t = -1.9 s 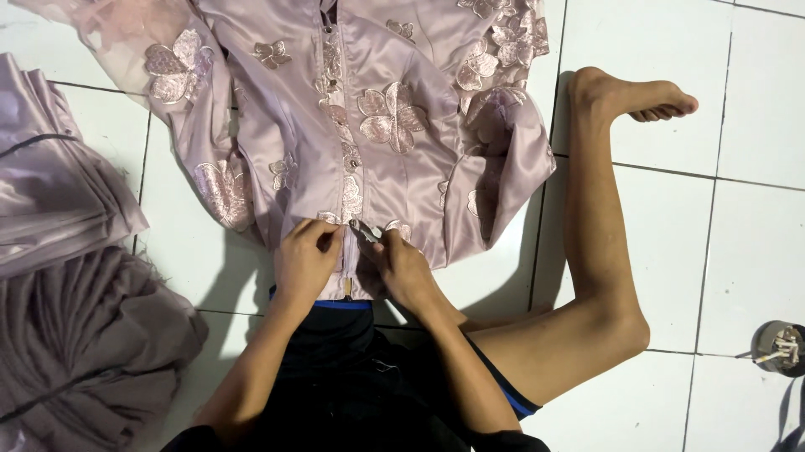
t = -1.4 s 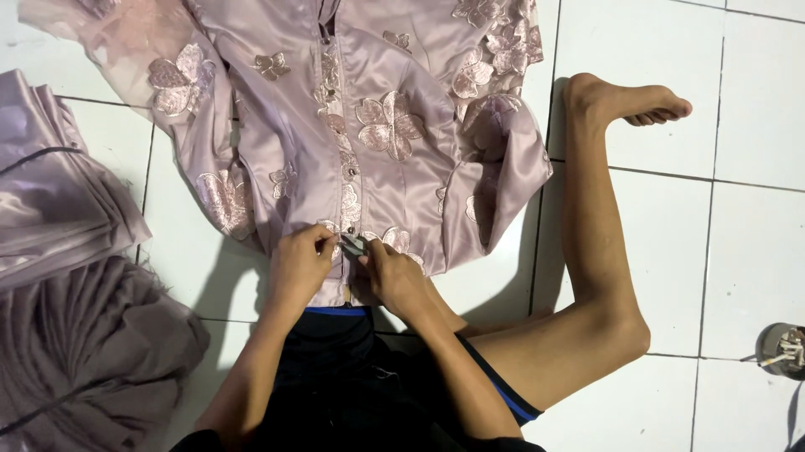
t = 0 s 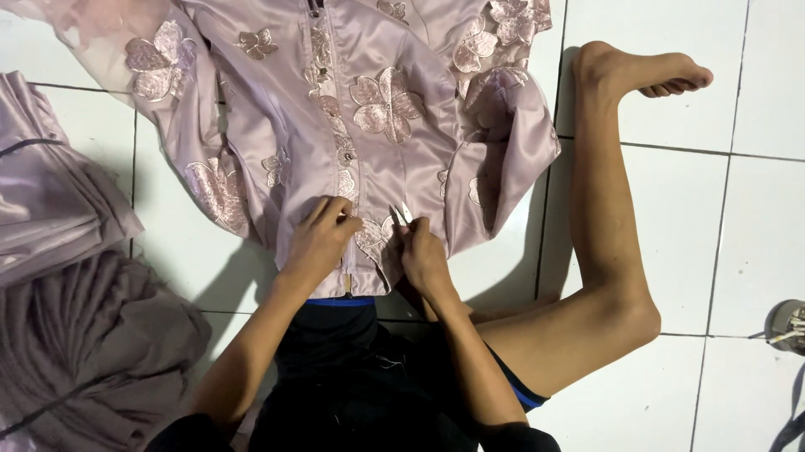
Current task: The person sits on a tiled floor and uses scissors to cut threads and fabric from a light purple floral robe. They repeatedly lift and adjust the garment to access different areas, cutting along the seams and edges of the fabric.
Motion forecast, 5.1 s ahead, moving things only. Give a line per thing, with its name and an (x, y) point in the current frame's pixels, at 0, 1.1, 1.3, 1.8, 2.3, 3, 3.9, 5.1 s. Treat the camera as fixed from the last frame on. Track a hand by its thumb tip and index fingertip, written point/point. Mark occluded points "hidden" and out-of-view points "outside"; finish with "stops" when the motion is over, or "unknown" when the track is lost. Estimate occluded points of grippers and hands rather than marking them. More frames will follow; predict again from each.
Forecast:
light purple floral robe: (342, 123) (343, 124) (345, 121) (335, 102) (334, 97) (338, 115) stops
small thread snips: (402, 218) (366, 228) (402, 211) (402, 206) (396, 214) (388, 248) (381, 250) (377, 242)
left hand: (358, 226)/(353, 227) (358, 217)/(350, 221) (368, 240)/(367, 230) (377, 250)/(378, 256) (369, 240)/(367, 239) (365, 241)/(361, 239) (365, 243)/(360, 243) (356, 238)/(363, 235)
right hand: (403, 228)/(409, 233) (368, 237)/(371, 232) (400, 222)/(401, 223) (402, 218)/(401, 222) (394, 225)/(400, 229) (398, 258)/(403, 253) (394, 262)/(400, 260) (395, 259)/(388, 248)

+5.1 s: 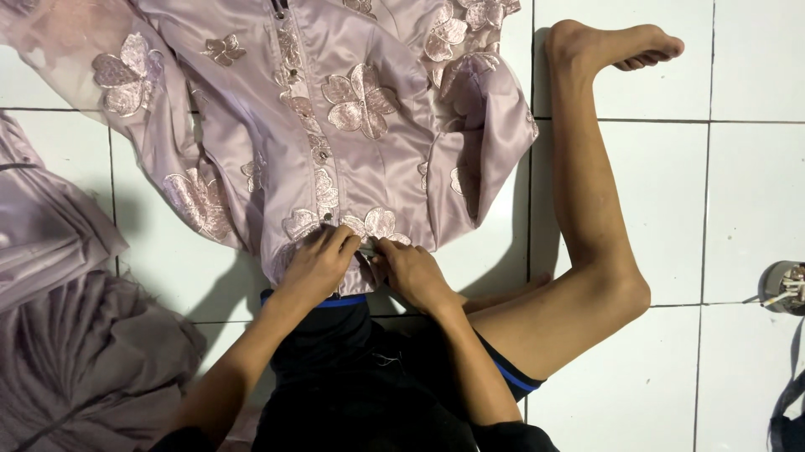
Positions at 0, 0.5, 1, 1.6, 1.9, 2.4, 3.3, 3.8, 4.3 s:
small thread snips: (367, 249) (385, 229) (372, 252) (402, 198) (405, 194) (402, 197) (357, 212) (355, 205) (355, 205)
left hand: (345, 247)/(353, 243) (341, 271)/(324, 250) (293, 238)/(294, 236) (350, 203)/(349, 179) (344, 198)/(343, 198) stops
right hand: (386, 264)/(379, 254) (388, 244)/(398, 233) (374, 253)/(375, 236) (377, 198)/(378, 195) (378, 197)/(382, 192) (381, 198)/(384, 190) (354, 230)/(371, 218) (347, 221)/(364, 207) (349, 218)/(360, 207)

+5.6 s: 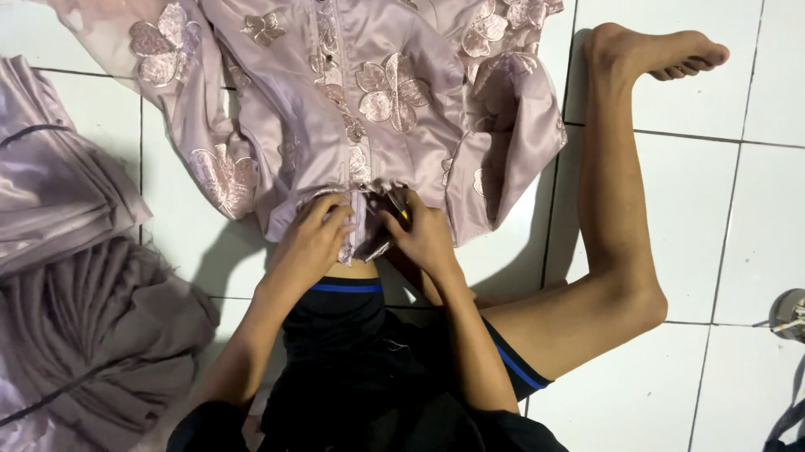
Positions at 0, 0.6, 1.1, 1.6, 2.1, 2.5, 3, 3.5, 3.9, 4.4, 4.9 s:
small thread snips: (398, 206) (388, 248) (385, 256) (382, 255) (362, 258) (354, 259) (392, 234) (392, 228) (401, 224) (392, 234) (392, 245)
left hand: (352, 228)/(352, 215) (361, 265)/(361, 248) (342, 248)/(339, 248) (351, 246)/(343, 248) (340, 256)/(336, 255) (346, 254)/(335, 255) (318, 275)/(307, 286) (362, 256)/(356, 242) (377, 242)/(368, 244) (371, 242)/(366, 243) (324, 248)/(328, 235)
right hand: (381, 216)/(394, 195) (388, 269)/(398, 232) (385, 274)/(396, 248) (379, 274)/(392, 254) (367, 271)/(373, 263) (351, 268)/(358, 256) (385, 247)/(395, 250) (396, 237)/(393, 242) (404, 235)/(406, 238) (394, 245)/(401, 245) (391, 261)/(401, 247)

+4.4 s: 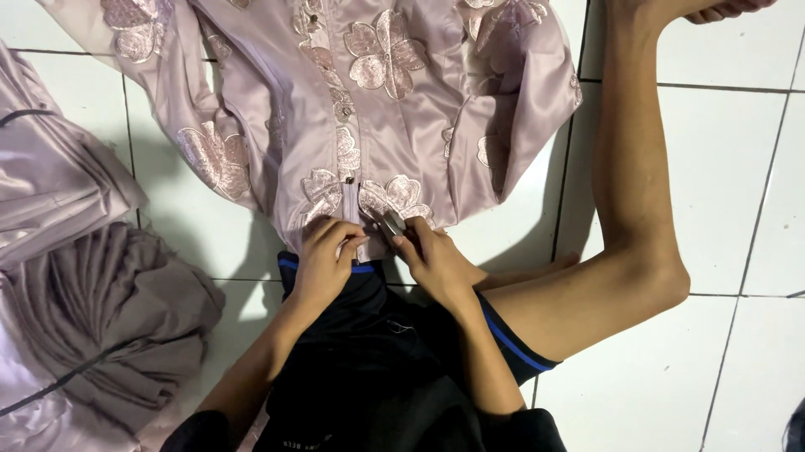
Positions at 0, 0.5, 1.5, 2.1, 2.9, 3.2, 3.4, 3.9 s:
small thread snips: (391, 226) (392, 236) (371, 245) (392, 254) (434, 222) (429, 202) (424, 194) (385, 222)
left hand: (369, 236)/(364, 237) (319, 244)/(322, 231) (347, 271)/(328, 282) (342, 227)/(336, 218) (370, 230)/(365, 221) (366, 208)/(360, 207) (361, 203)/(357, 204) (358, 196)/(353, 196)
right hand: (393, 238)/(402, 236) (392, 254)/(403, 238) (372, 272)/(377, 248) (395, 267)/(386, 245) (418, 218)/(419, 218) (418, 207)/(421, 208) (413, 200)/(420, 207) (379, 239)/(396, 230)

